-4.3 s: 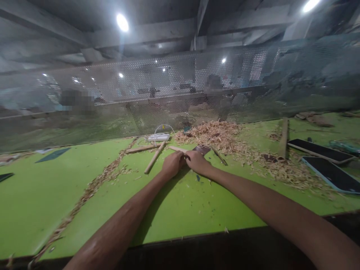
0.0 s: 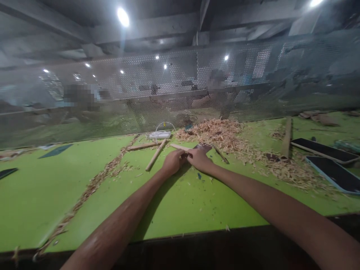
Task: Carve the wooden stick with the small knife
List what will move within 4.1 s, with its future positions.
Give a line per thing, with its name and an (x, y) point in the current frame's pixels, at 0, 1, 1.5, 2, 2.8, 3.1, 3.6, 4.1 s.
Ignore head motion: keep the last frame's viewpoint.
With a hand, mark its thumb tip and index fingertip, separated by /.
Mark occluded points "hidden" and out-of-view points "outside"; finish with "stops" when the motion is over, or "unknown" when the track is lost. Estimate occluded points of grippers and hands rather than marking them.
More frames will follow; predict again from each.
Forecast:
pale wooden stick: (184, 149) (191, 150) (192, 151) (192, 151) (192, 150) (192, 151) (188, 150) (188, 150)
left hand: (183, 157)/(186, 158) (183, 151)/(183, 149) (181, 153)/(183, 153) (181, 153)/(183, 154) (182, 153)/(184, 153) (187, 151)/(188, 149) (187, 154)/(188, 156) (187, 153)/(188, 156)
right hand: (189, 156)/(186, 157) (218, 135)/(215, 135) (227, 138)/(224, 136) (231, 128)/(226, 131) unknown

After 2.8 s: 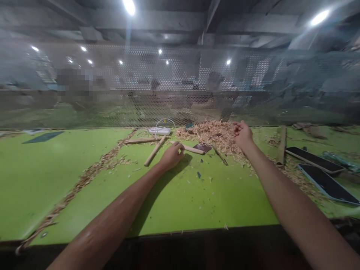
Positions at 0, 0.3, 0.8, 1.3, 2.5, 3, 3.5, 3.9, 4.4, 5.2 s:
left hand: (182, 151)/(184, 152) (187, 150)/(188, 148) (187, 152)/(188, 155) (187, 152)/(188, 155) (181, 148)/(180, 151) (189, 145)/(183, 151) (187, 147)/(184, 151) (189, 149)/(186, 151) (183, 146)/(179, 147) (186, 152)/(183, 154)

